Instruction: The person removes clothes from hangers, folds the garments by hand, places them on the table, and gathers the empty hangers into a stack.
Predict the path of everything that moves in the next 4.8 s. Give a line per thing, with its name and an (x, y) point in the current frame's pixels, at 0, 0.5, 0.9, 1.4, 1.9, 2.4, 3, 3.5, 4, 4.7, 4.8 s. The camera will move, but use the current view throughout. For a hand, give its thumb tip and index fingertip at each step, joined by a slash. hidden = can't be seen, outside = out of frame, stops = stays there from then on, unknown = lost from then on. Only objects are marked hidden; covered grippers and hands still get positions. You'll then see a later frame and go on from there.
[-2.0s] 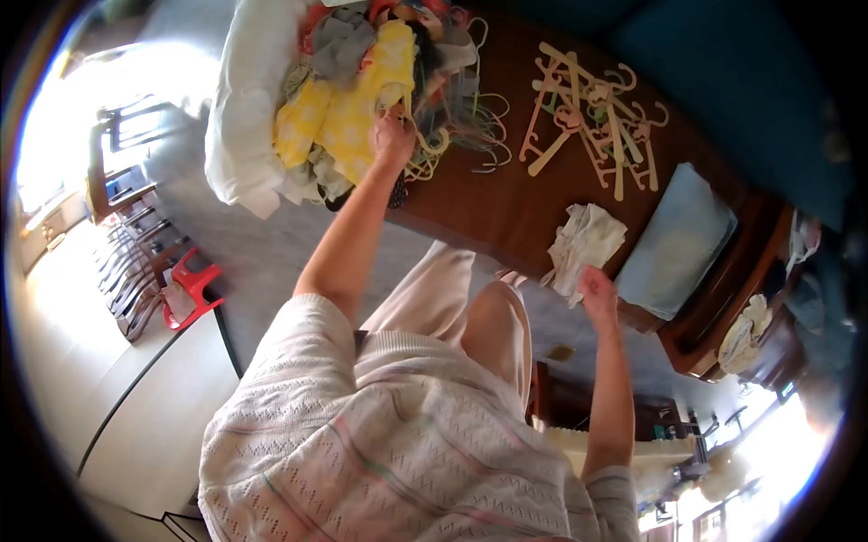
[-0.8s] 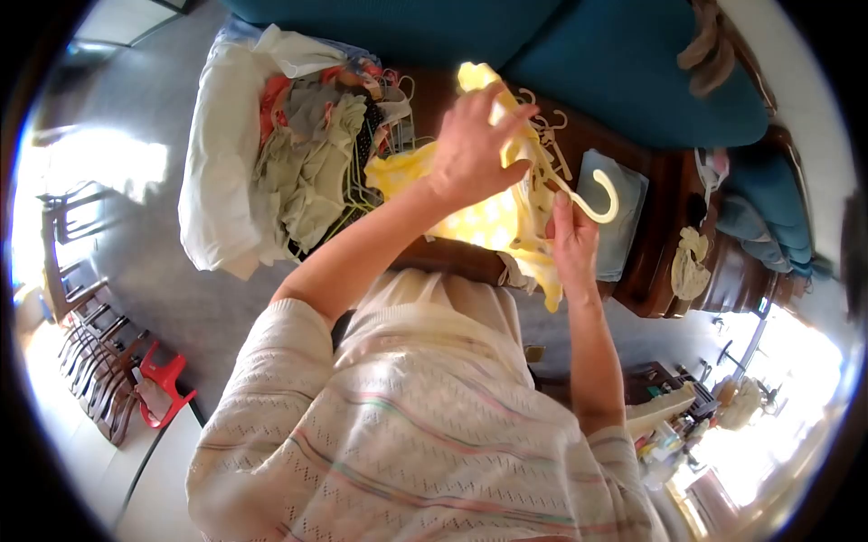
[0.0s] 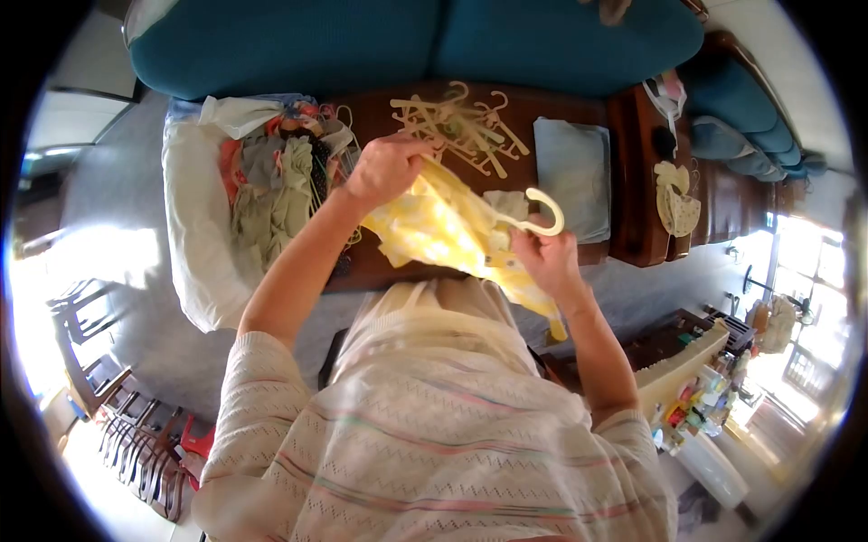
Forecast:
yellow floral baby onesie: (448, 228) (459, 228) (423, 236) (400, 253) (384, 252) (413, 231) (419, 202) (415, 162) (450, 184) (455, 220) (455, 213)
yellow plastic hanger: (505, 220) (601, 149) (519, 235) (484, 236) (500, 240) (491, 232) (419, 127) hidden hidden hidden hidden
left hand: (416, 154)/(428, 148) (448, 239)/(460, 233) (418, 203)/(424, 186) (397, 246)/(391, 262) (382, 286)/(392, 301) (416, 219)/(424, 232) (400, 223)/(411, 205) (322, 165)/(328, 134) (322, 170)/(335, 146) (474, 141)/(492, 144) (496, 133)/(515, 127)
right hand: (514, 232)/(517, 228) (647, 174)/(623, 147) (567, 213)/(553, 228) (577, 234)/(560, 228) (594, 217)/(592, 227) (547, 219)/(546, 228) (463, 184)/(437, 141) (514, 147)/(507, 146) (559, 153)/(548, 152) (502, 223)/(475, 219) (507, 182)/(491, 156)

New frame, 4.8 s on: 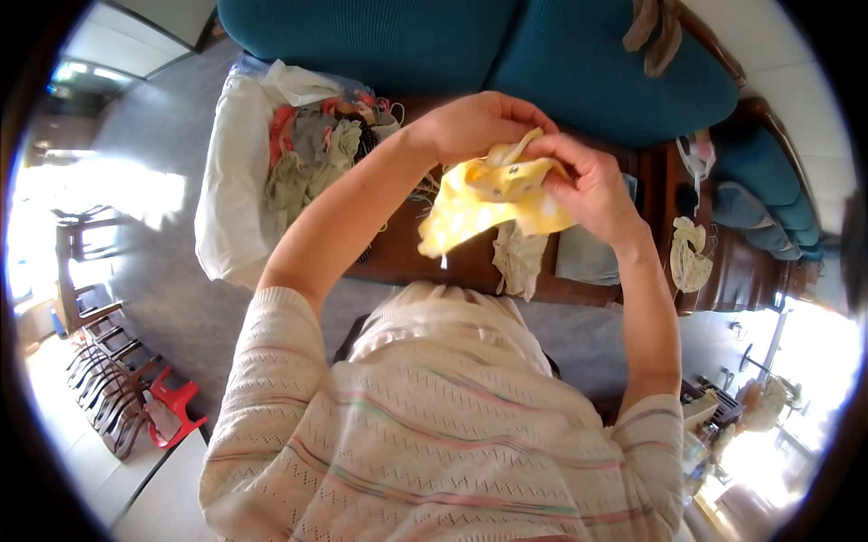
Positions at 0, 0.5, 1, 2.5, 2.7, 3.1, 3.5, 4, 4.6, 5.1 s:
yellow floral baby onesie: (491, 196) (521, 189) (534, 141) (485, 265) (485, 249) (518, 240) (564, 252) (539, 287) (539, 288) (571, 259)
left hand: (538, 136)/(555, 137) (549, 164)/(568, 115) (543, 103)/(563, 93) (460, 265)/(465, 255) (456, 265)/(461, 244) (486, 228)/(499, 218) (539, 258)/(559, 231) (531, 282)/(539, 274) (522, 283)/(528, 268) (529, 277)/(548, 273)
right hand: (540, 177)/(531, 152) (556, 154)/(563, 146) (597, 139)/(597, 132) (518, 273)/(517, 260) (514, 283)/(522, 251) (540, 257)/(542, 249) (587, 283)/(592, 270) (572, 311)/(552, 300) (577, 302)/(561, 300) (604, 275)/(594, 268)

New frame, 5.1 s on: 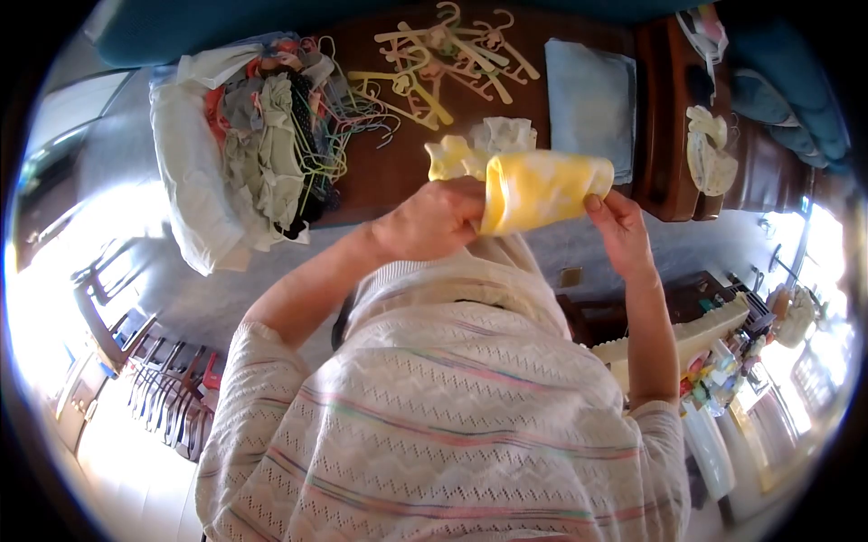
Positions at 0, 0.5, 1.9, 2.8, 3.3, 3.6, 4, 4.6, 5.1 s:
yellow floral baby onesie: (536, 187) (526, 180) (486, 240) (471, 260) (475, 191) (476, 216) (505, 237) (517, 209) (516, 167)
left hand: (476, 222)/(500, 214) (435, 153)/(468, 134) (433, 267)/(458, 244) (430, 303)/(461, 257) (432, 181)/(451, 179) (452, 225)/(464, 200) (462, 266)/(482, 222) (517, 205)/(526, 194) (500, 154)/(504, 131)
right hand: (587, 203)/(575, 191) (582, 230)/(573, 215) (521, 282)/(519, 248) (524, 294)/(524, 270) (542, 220)/(515, 195) (516, 241)/(511, 214) (515, 241)/(508, 220) (546, 199)/(556, 157) (562, 203)/(568, 188)

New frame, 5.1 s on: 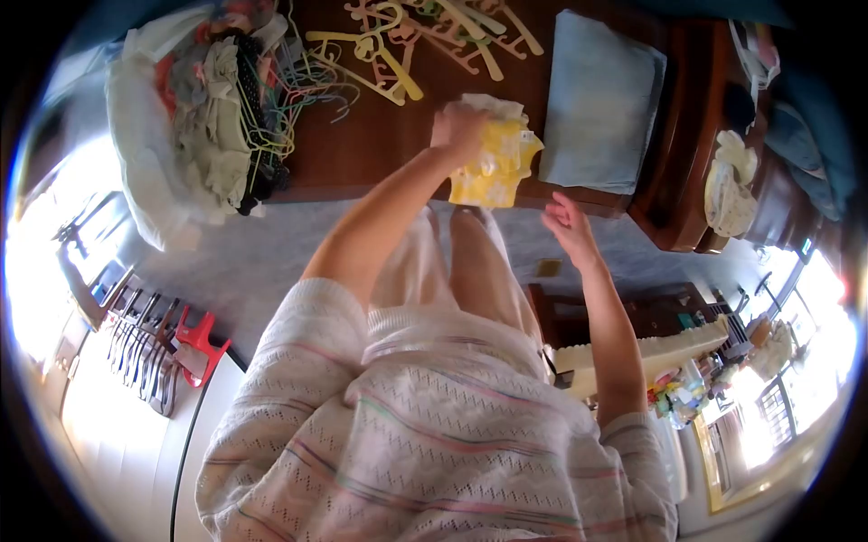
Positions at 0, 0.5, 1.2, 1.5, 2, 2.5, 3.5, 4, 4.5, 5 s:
pale green ruffled top: (214, 129) (214, 129) (183, 139) (162, 176) (176, 248) (238, 230) (337, 333) (298, 506) (144, 346) (159, 279)
light green wire hanger: (258, 122) (258, 122) (233, 139) (250, 155) (235, 207) (276, 198) (810, 244) hidden hidden hidden
left hand: (476, 144)/(486, 115) (321, 142)/(315, 125) (219, 143)/(222, 137) (235, 151)/(244, 137) (176, 119)/(121, 83) (196, 97)/(213, 89) (213, 393)/(216, 295) unknown
right hand: (543, 215)/(555, 195) (522, 211)/(527, 197) (393, 185)/(401, 165) (239, 204)/(241, 154) (196, 220)/(211, 182) (393, 391)/(365, 350) (820, 266)/(826, 261) unknown

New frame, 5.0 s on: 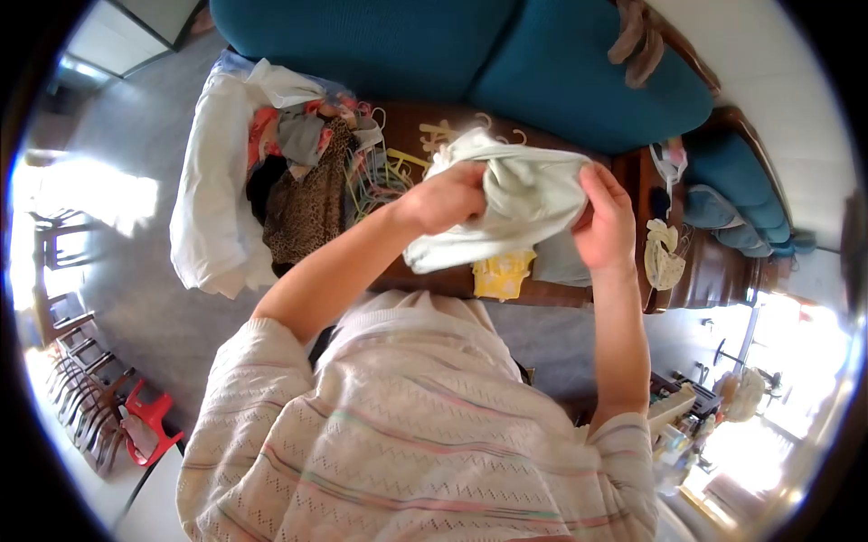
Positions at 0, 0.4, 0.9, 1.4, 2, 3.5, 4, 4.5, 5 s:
pale green ruffled top: (502, 201) (480, 169) (455, 154) (497, 175) (514, 157) (572, 169) (615, 229) (584, 224) (587, 207)
left hand: (485, 208)/(518, 186) (449, 113)/(459, 100) (444, 45)/(452, 19) (499, 199)/(511, 195) (428, 136)/(430, 142) (505, 95)/(497, 70) (501, 221)/(509, 231) (476, 159)/(476, 150) (489, 156)/(499, 135)
right hand: (588, 168)/(574, 162) (553, 206)/(541, 198) (539, 199)/(526, 195) (542, 154)/(530, 140) (587, 145)/(578, 131) (668, 123)/(637, 106) (753, 222)/(726, 193) (696, 241)/(693, 233) (691, 252)/(689, 228)

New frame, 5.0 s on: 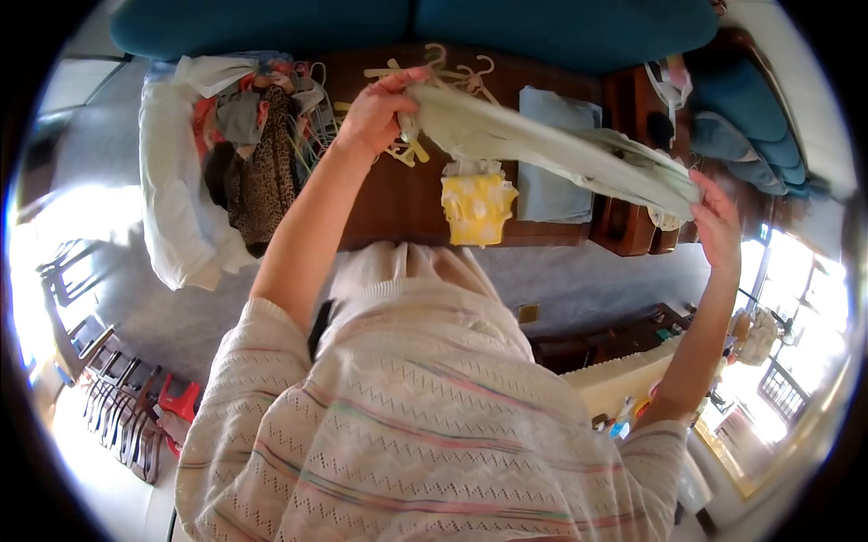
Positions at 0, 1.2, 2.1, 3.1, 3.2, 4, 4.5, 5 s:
pale green ruffled top: (549, 149) (562, 157) (601, 156) (567, 179) (569, 181) (613, 187) (615, 178) (499, 193)
left hand: (414, 101)/(425, 73) (481, 63)/(496, 57) (583, 92)/(581, 93) (521, 195)/(525, 185) (521, 198)/(524, 190) (531, 144)/(532, 138) (508, 142)/(506, 130) (382, 140)/(402, 123)
right hand: (696, 206)/(693, 174) (671, 228)/(669, 214) (685, 218)/(682, 219) (613, 203)/(608, 189) (617, 203)/(613, 188) (685, 215)/(683, 201) (720, 218)/(724, 199) (691, 218)/(685, 190)

